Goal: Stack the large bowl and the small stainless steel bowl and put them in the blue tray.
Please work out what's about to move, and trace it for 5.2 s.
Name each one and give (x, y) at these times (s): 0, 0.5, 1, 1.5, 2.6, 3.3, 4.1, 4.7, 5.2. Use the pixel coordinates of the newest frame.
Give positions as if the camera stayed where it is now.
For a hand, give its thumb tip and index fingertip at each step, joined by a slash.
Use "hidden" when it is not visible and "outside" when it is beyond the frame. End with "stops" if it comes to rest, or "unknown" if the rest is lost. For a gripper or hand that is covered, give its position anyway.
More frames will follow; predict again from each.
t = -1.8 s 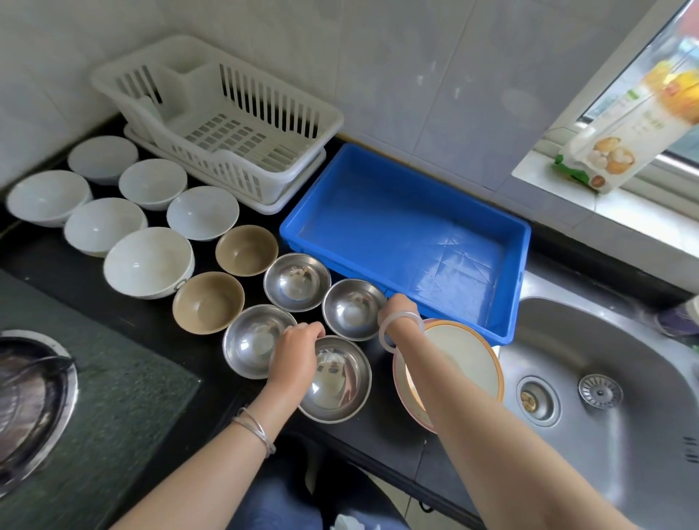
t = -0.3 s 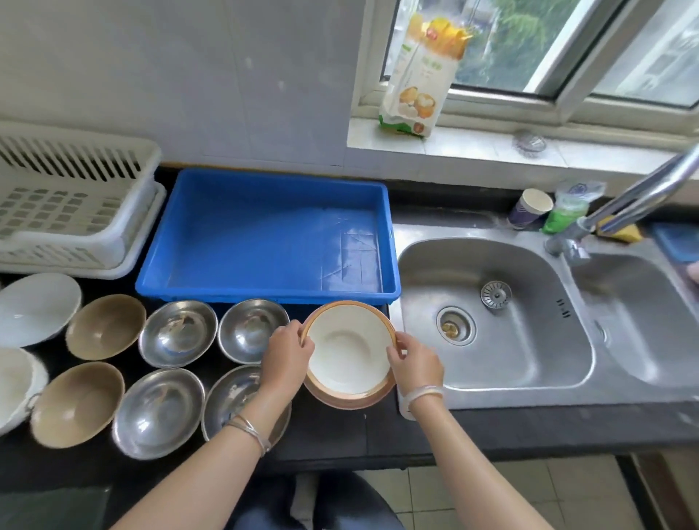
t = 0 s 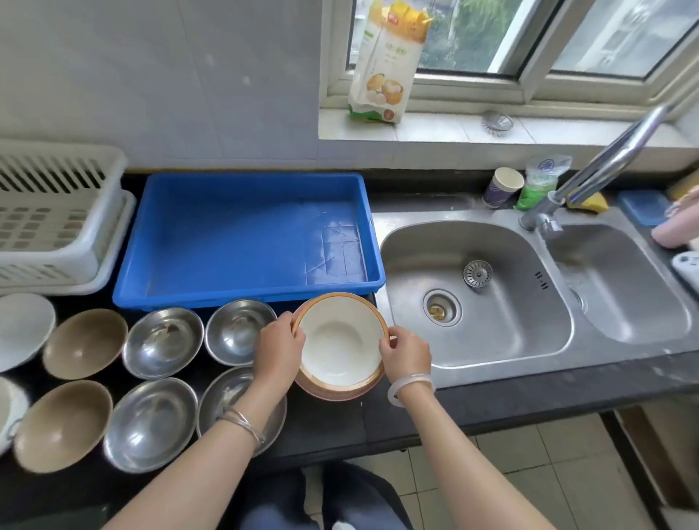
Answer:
orange-rimmed white bowl: (340, 342) (412, 330) (442, 369) (441, 371) (441, 362) stops
pink-rimmed elephant print bowl: (337, 393) (337, 393) (337, 393) (337, 393) (337, 347) (312, 322) (226, 243) (218, 246) (213, 239)
left hand: (297, 326)/(297, 331) (366, 301)/(368, 307) (407, 339)/(403, 341) (406, 346)/(403, 338) (301, 354)/(296, 340) (252, 320)/(255, 315) (175, 249)/(180, 241) (173, 253)/(180, 242) (181, 264)/(170, 258)
right hand: (386, 337)/(381, 337) (461, 340)/(454, 338) (488, 378)/(479, 376) (485, 378)/(480, 376) (369, 309)/(369, 311) (353, 283)/(345, 282) (270, 235)/(270, 230) (259, 245)/(258, 237) (243, 245)/(247, 238)

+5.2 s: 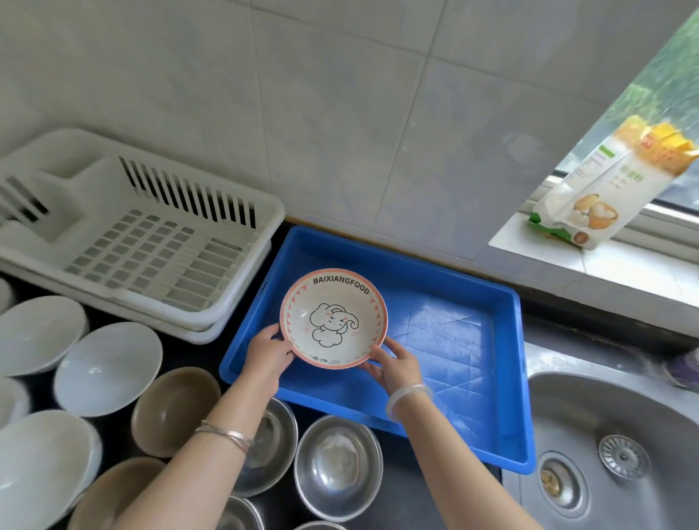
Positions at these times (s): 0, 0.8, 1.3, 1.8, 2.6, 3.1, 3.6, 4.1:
orange-rimmed white bowl: outside outside outside outside outside (485, 447) (356, 298) (326, 283)
pink-rimmed elephant print bowl: (333, 318) (326, 288) (326, 325) stops
left hand: (296, 344)/(284, 325) (292, 312)/(291, 303) (324, 359)/(334, 344) outside outside (417, 415)/(423, 417) (310, 302)/(312, 293) (282, 285)/(286, 272)
right hand: (367, 344)/(370, 332) (362, 312)/(364, 306) (400, 344)/(388, 335) outside outside (542, 467)/(535, 450) (404, 300)/(401, 290) (371, 286)/(366, 276)

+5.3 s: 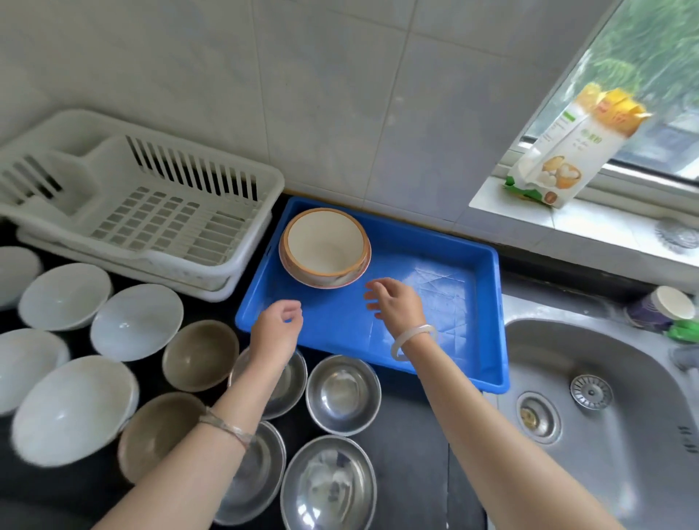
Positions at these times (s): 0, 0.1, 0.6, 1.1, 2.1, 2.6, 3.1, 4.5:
small stainless steel bowl: (343, 394) (343, 394) (343, 393) (362, 402) (372, 440) (366, 436) (377, 359) (400, 259)
stainless steel bowl: (329, 485) (329, 485) (329, 485) (336, 490) (363, 462) (364, 466) (373, 386) (397, 283)
left hand: (298, 314)/(298, 303) (303, 342)/(304, 335) (308, 438)/(315, 427) (322, 440)/(325, 434) (332, 430)/(329, 413) (333, 433)/(327, 418) (339, 347)/(337, 344) (381, 280)/(375, 274)
right hand: (376, 285)/(364, 289) (379, 311)/(367, 315) (373, 395)/(372, 390) (400, 402)/(396, 401) (405, 430)/(402, 430) (398, 428)/(401, 426) (414, 351)/(412, 357) (424, 276)/(421, 273)

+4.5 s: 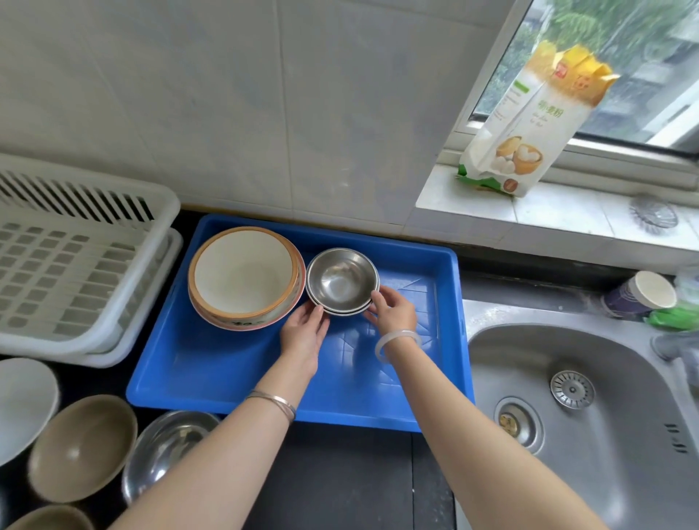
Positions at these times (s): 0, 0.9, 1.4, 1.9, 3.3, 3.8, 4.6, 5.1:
small stainless steel bowl: (342, 279) (342, 297) stops
small stainless steel bowl: (167, 454) (167, 454) (181, 459) (212, 471) (243, 474) (289, 374) (349, 268) (345, 269)
stainless steel bowl: outside outside outside outside (240, 519) (290, 417) (352, 293) (348, 294)
left hand: (320, 309)/(316, 299) (286, 374)/(293, 369) outside/(125, 507) outside (192, 492)/(192, 458) (238, 378)/(239, 371) (320, 283)/(315, 267) (326, 291)/(323, 273)
right hand: (374, 294)/(372, 290) (344, 356)/(329, 356) (231, 456)/(239, 438) (262, 461)/(254, 467) (290, 462)/(282, 446) (338, 367)/(321, 370) (384, 271)/(372, 272) (378, 270)/(370, 268)

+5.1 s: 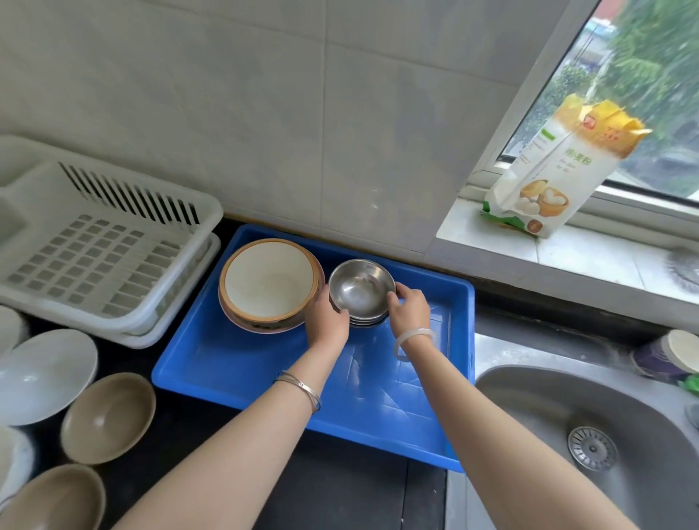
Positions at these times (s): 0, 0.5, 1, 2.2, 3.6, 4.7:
small brown bowl: (107, 417) (107, 417) (107, 417) (69, 506) (356, 359) (424, 315)
brown bowl: (55, 500) (55, 500) (55, 500) outside (356, 387) (423, 335)
left hand: (341, 307)/(340, 289) (336, 325)/(329, 304) (147, 465)/(155, 441) outside (323, 368)/(322, 359) (409, 334)/(404, 322)
right hand: (393, 293)/(386, 291) (393, 304)/(393, 296) (247, 416)/(227, 428) (117, 478)/(117, 469) (391, 375)/(387, 367) (434, 345)/(438, 335)

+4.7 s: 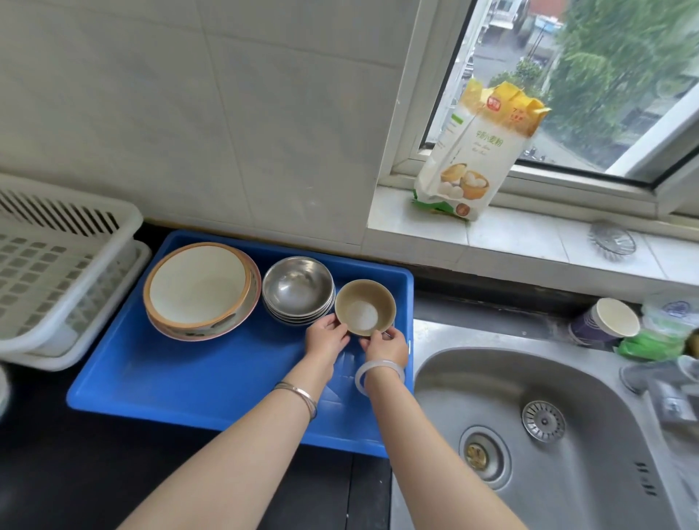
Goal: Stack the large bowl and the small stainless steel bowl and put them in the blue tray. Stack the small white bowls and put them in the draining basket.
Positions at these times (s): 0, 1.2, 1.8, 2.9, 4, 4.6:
left hand: (349, 327)/(345, 316) outside outside outside outside outside
right hand: (375, 335)/(381, 325) (81, 434)/(63, 444) outside outside outside outside

